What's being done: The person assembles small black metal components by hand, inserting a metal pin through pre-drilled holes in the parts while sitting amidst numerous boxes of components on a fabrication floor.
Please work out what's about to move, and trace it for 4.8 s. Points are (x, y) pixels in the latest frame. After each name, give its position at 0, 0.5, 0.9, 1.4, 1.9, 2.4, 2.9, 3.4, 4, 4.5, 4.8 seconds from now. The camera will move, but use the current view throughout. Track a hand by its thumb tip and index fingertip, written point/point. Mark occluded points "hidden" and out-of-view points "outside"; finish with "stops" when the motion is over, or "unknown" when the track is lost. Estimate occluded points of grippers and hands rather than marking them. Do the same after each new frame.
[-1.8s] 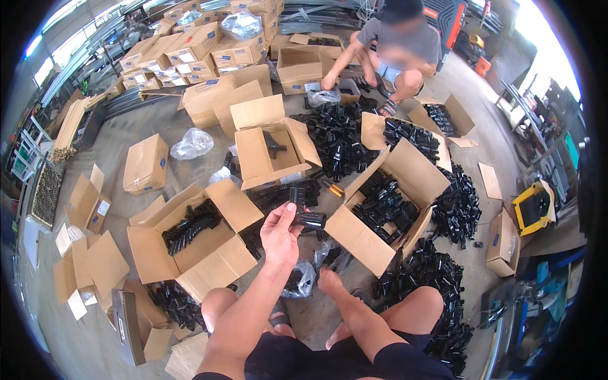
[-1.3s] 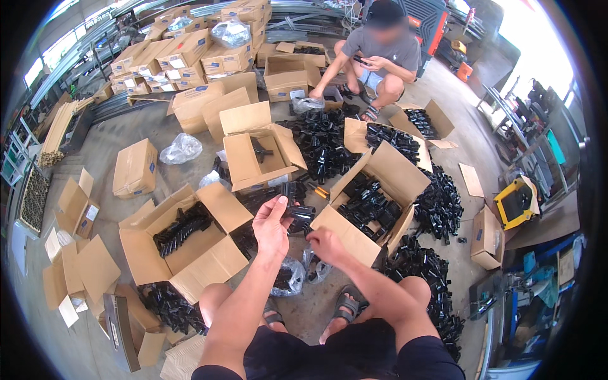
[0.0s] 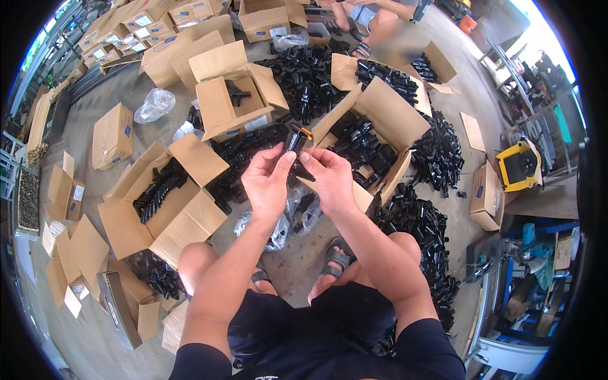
black metal pipe joint assembly: (296, 152) (296, 151) (295, 152) (298, 153) (298, 151) (298, 151) (299, 151) (303, 154) (303, 154) (294, 149) (337, 129)
left hand: (289, 155)/(284, 146) (291, 154)/(286, 145) (289, 155)/(285, 147) (293, 156)/(289, 147) (291, 156)/(288, 148) (292, 157)/(288, 148) (291, 157)/(287, 147) (296, 159)/(292, 150) (296, 156)/(293, 149) (285, 151)/(279, 148) (267, 141)/(275, 135)
right hand: (303, 155)/(302, 152) (304, 154)/(303, 155) (303, 159)/(303, 159) (308, 156)/(308, 158) (306, 157)/(306, 156) (305, 159)/(307, 157) (306, 160)/(308, 157) (309, 161)/(311, 159) (310, 161)/(310, 162) (293, 173)/(294, 152) (341, 148)/(342, 136)

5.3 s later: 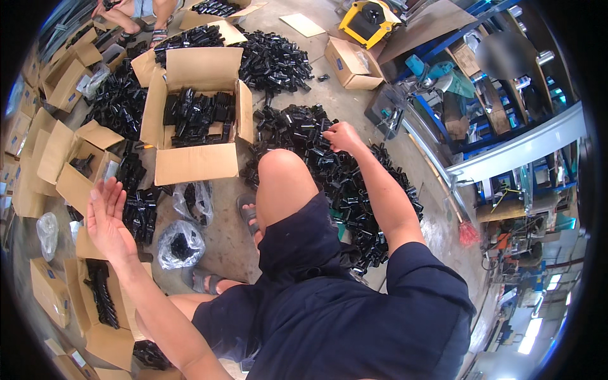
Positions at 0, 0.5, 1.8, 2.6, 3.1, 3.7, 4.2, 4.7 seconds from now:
black metal joint half: hidden hidden (107, 261) (107, 261) (115, 261) (98, 255) (145, 208) (158, 203)
left hand: (94, 193)/(103, 181) (82, 203)/(90, 189) (111, 188)/(124, 190) (85, 260)/(85, 263) (112, 269)/(106, 262) (92, 258)/(92, 251) (134, 220)/(134, 206) (149, 212)/(146, 201)
right hand: (324, 132)/(327, 140) (220, 126)/(224, 122) (179, 181)/(172, 172) (162, 209)/(147, 195) (173, 201)/(155, 192) (161, 198)/(152, 195) (160, 190)/(157, 189) (154, 205)/(147, 178)

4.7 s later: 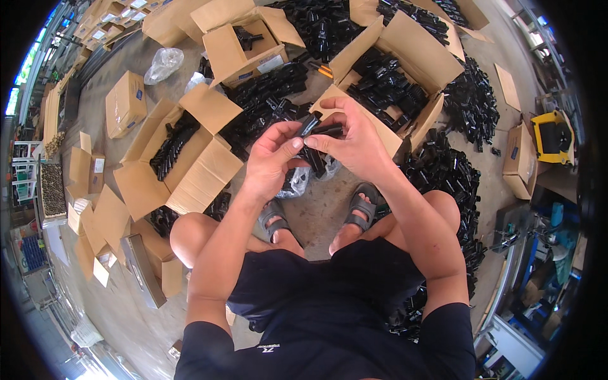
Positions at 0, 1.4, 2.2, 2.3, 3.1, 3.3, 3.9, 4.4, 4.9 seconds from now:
black metal joint half: (321, 139) (311, 135) (303, 132) (300, 128) (242, 103) (243, 102) (282, 115) (292, 115) (290, 125)
black metal joint half: (310, 136) (310, 131) (302, 127) (300, 124) (253, 97) (254, 96) (287, 111) (297, 112) (295, 121)
left hand: (297, 138)/(301, 125) (303, 144)/(301, 121) (296, 144)/(293, 125) (292, 141)/(288, 122) (245, 115)/(230, 98) (242, 117)/(228, 101) (277, 134)/(267, 111) (286, 138)/(280, 117) (290, 137)/(285, 120)
right hand: (311, 139)/(322, 108) (306, 139)/(306, 126) (317, 123)/(312, 110) (320, 118)/(315, 109) (288, 178)/(289, 175) (289, 143)/(288, 137) (293, 129)/(286, 119) (300, 134)/(291, 121) (296, 127)/(293, 107)

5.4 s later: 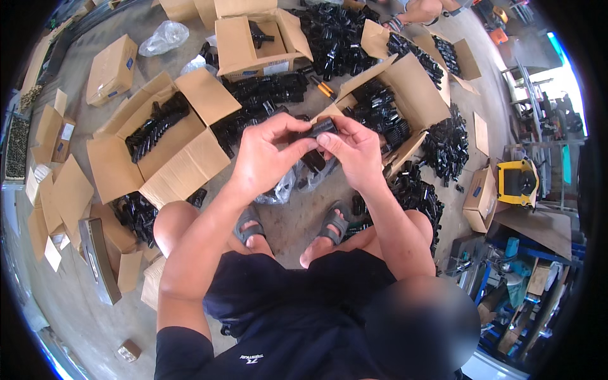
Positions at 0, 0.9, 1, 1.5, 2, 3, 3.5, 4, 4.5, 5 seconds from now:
black metal joint half: (318, 136) (291, 104) (291, 103) (293, 106) (312, 120) (318, 127) (318, 129) (280, 101) (268, 101) (273, 99)
black metal joint half: (317, 132) (288, 104) (289, 103) (291, 105) (310, 118) (317, 125) (317, 127) (279, 100) (267, 100) (272, 98)
small metal nut: hidden hidden hidden hidden (357, 116) (341, 118) (327, 124) hidden hidden hidden
left hand: (310, 144)/(310, 128) (270, 93)/(275, 91) (270, 92)/(276, 91) (273, 93)/(279, 95) (296, 108)/(300, 110) (304, 119)/(304, 113) (303, 120)/(302, 115) (260, 90)/(260, 89) (247, 92)/(251, 93) (254, 91)/(256, 93)
right hand: (322, 136)/(320, 120) (307, 170)/(309, 167) (307, 171)/(309, 167) (313, 158)/(312, 155) (364, 120)/(355, 111) (348, 120)/(343, 114) (334, 126)/(329, 122) (325, 162)/(328, 165) (310, 165)/(313, 159) (309, 169)/(310, 166)

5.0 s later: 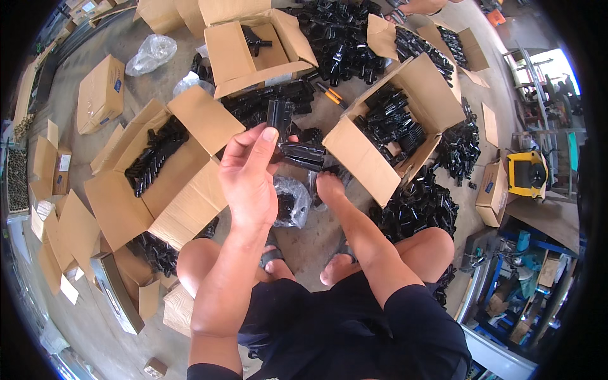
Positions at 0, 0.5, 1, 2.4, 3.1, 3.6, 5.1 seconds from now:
black metal joint half: (290, 142) (314, 146) (333, 165) (335, 160) (341, 157) (349, 159) (355, 158)
black metal joint half: (288, 141) (311, 145) (331, 164) (334, 158) (339, 155) (346, 157) (352, 156)
small metal nut: hidden hidden (362, 157) (340, 158) hidden hidden hidden
left hand: (265, 133)/(267, 134) (296, 138)/(291, 135) (317, 158)/(312, 152) (332, 162)/(323, 154) (339, 162)/(333, 155) (343, 164)/(336, 155) (348, 165)/(341, 156)
right hand: (323, 182)/(323, 178) (342, 162)/(344, 159) (367, 160)/(362, 150) (344, 161)/(339, 161) (350, 163)/(345, 162) (353, 165)/(351, 159) (359, 164)/(356, 163)

